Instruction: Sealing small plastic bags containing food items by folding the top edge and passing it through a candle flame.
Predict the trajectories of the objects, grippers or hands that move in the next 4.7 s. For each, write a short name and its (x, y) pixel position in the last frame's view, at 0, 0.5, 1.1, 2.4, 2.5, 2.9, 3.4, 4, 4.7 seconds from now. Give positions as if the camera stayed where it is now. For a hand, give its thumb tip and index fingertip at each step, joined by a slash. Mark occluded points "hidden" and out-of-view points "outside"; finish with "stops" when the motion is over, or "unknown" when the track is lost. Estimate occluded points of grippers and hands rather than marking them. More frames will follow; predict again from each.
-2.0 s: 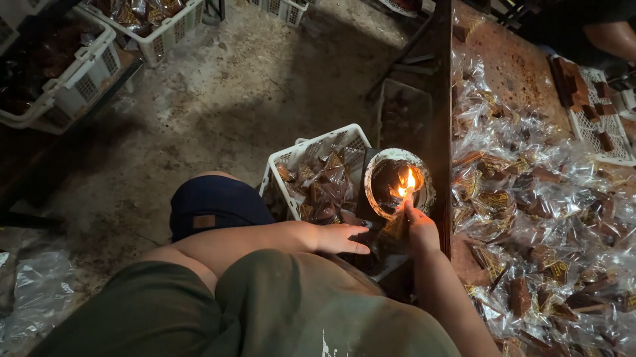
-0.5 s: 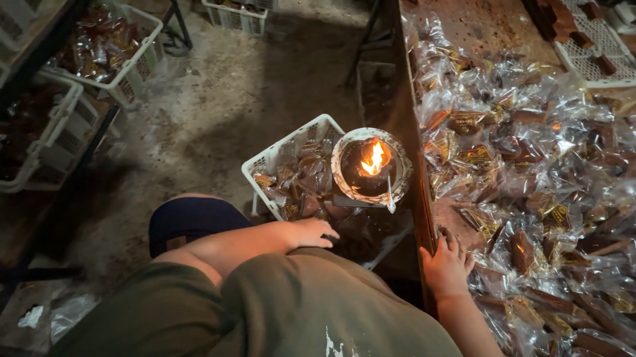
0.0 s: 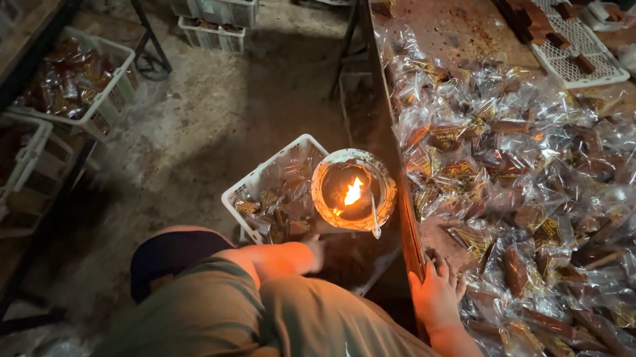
clear bag with brown cake slice: hidden hidden hidden hidden hidden hidden hidden (603, 312) (322, 243)
left hand: (335, 228)/(353, 233) (273, 207)/(298, 188) (313, 251)/(327, 242) (291, 235)/(290, 235) (285, 234)/(286, 235) (280, 236)/(282, 238) (281, 236)/(282, 239) (267, 235)/(268, 235) (322, 239)/(316, 234)
right hand: (412, 273)/(429, 261) (408, 273)/(421, 265) (403, 268)/(416, 255) (433, 266)/(448, 248) (525, 295)/(541, 276) (605, 341)/outside (493, 256)/(528, 247) (596, 300)/(601, 304) (371, 226)/(370, 230)

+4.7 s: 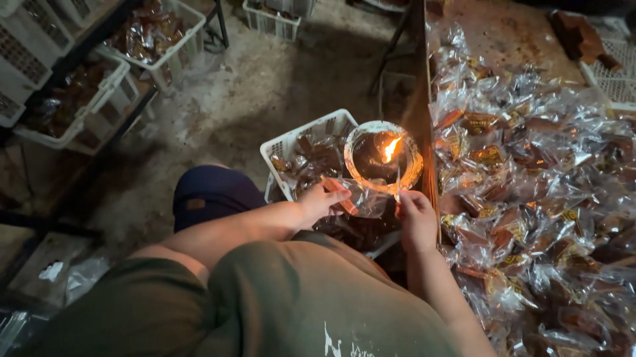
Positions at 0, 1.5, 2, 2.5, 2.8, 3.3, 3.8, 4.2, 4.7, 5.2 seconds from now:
clear bag with brown cake slice: (350, 199) (364, 216) (374, 202) (369, 191) (379, 209) (342, 201) hidden hidden hidden hidden
clear bag with brown cake slice: hidden hidden hidden hidden hidden hidden (422, 175) (319, 157) (287, 176) (301, 171)
left hand: (351, 194)/(345, 191) (361, 204)/(359, 202) (370, 211)/(369, 198) (379, 189)/(379, 198) (378, 215)/(374, 213) (344, 188)/(337, 183) (350, 185)/(360, 200) (338, 175)/(352, 183) (300, 184)/(293, 175) (309, 174)/(310, 171)
right hand: (398, 191)/(397, 196) (384, 205)/(409, 178) (389, 196)/(386, 204) (416, 189)/(410, 187) (393, 196)/(388, 197) (438, 189)/(449, 184) (417, 196)/(431, 182) (376, 218)/(378, 223) (387, 211)/(388, 216) (376, 211)/(375, 204)

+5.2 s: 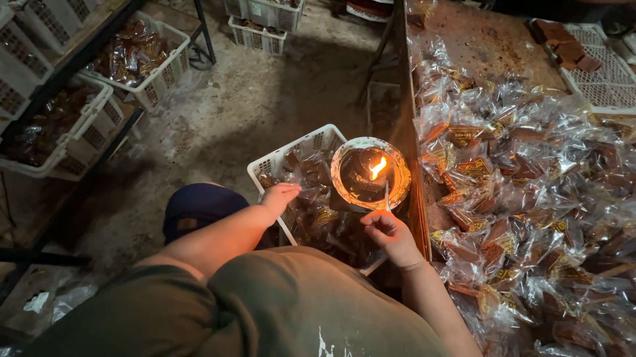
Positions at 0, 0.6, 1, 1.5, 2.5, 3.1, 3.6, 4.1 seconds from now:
clear bag with brown cake slice: (290, 188) (348, 221) (351, 232) (346, 226) (364, 228) (319, 213) hidden hidden
clear bag with brown cake slice: hidden hidden hidden hidden hidden (465, 202) (454, 198) (347, 222)
left hand: (298, 191)/(299, 188) (349, 223)/(344, 181) (346, 236)/(346, 214) (343, 214)/(343, 205) (365, 229)/(363, 227) (323, 209)/(310, 197) (338, 217)/(337, 208) (346, 232)/(346, 217)
right hand: (366, 229)/(364, 222) (353, 232)/(356, 221) (361, 226)/(381, 195) (365, 217)/(363, 228) (380, 208)/(376, 215) (432, 209)/(440, 204) (452, 209)/(462, 198) (372, 219)/(399, 192)

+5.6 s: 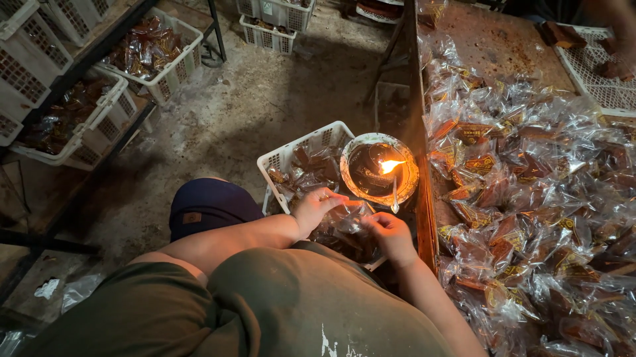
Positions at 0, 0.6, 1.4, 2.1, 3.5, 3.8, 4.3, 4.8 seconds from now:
clear bag with brown cake slice: (347, 219) (350, 215) (344, 220) (362, 215) (354, 238) (365, 237) hidden hidden
clear bag with brown cake slice: hidden hidden hidden hidden hidden hidden (468, 242) (469, 224)
left hand: (345, 198)/(343, 200) (341, 199)/(334, 209) (345, 207)/(341, 208) (356, 212)/(355, 196) (354, 231)/(352, 227) (342, 231)/(339, 228) (344, 232)/(344, 231) (349, 221)/(351, 222)
right hand: (360, 221)/(365, 224) (365, 213)/(368, 218) (363, 218)/(364, 203) (377, 212)/(377, 221) (363, 223)/(362, 247) (368, 229)/(370, 237) (456, 256)/(474, 243) (504, 237)/(534, 240)

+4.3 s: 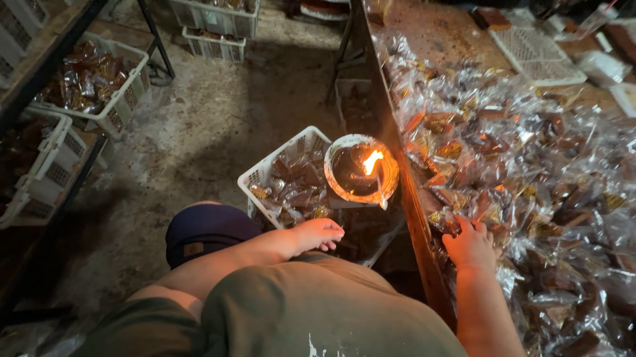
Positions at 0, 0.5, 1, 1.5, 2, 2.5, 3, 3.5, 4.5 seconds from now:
clear bag with brown cake slice: (453, 220) (455, 206) (432, 196) (343, 229) (353, 238) (354, 238) (357, 214) (361, 194) hidden
left hand: (342, 235)/(340, 233) (347, 224)/(347, 224) (359, 228)/(354, 203) (343, 223)/(340, 216) (348, 230)/(345, 228) (358, 254)/(356, 227) (352, 232)/(349, 231) (361, 208)/(359, 214) (333, 224)/(327, 215)
right hand: (445, 235)/(457, 220) (487, 212)/(512, 210) (443, 201)/(435, 205) (366, 222)/(362, 225) (373, 217)/(370, 207) (371, 213)/(370, 223) (406, 206)/(403, 200) (387, 209)/(385, 201) (415, 210)/(427, 204)

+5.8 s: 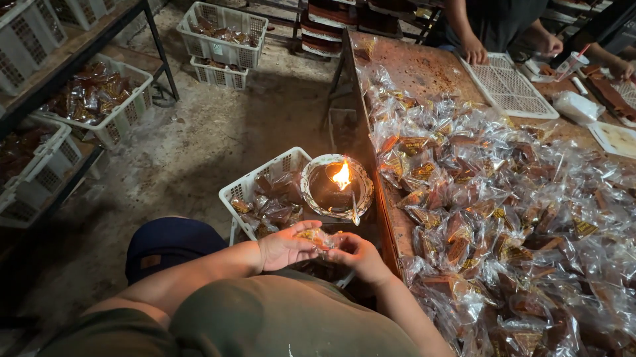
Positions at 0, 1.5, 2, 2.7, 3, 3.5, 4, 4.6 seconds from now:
clear bag with brown cake slice: (317, 240) (323, 242) (332, 235) (341, 246) (337, 251) hidden hidden hidden
clear bag with brown cake slice: hidden hidden hidden hidden hidden (457, 230) (325, 248) (326, 240)
left hand: (311, 245)/(319, 224) (317, 234)/(313, 235) (336, 252)/(332, 246) (339, 256)/(336, 250) (335, 244)/(334, 238) (324, 251)/(319, 245) (328, 255)/(330, 236) (322, 241)/(322, 234)
right hand: (332, 246)/(336, 240) (339, 236)/(341, 232) (375, 220)/(369, 224) (349, 230)/(344, 235) (341, 238)/(344, 249) (448, 241)/(476, 232) (333, 259)/(337, 229) (345, 237)/(344, 238)

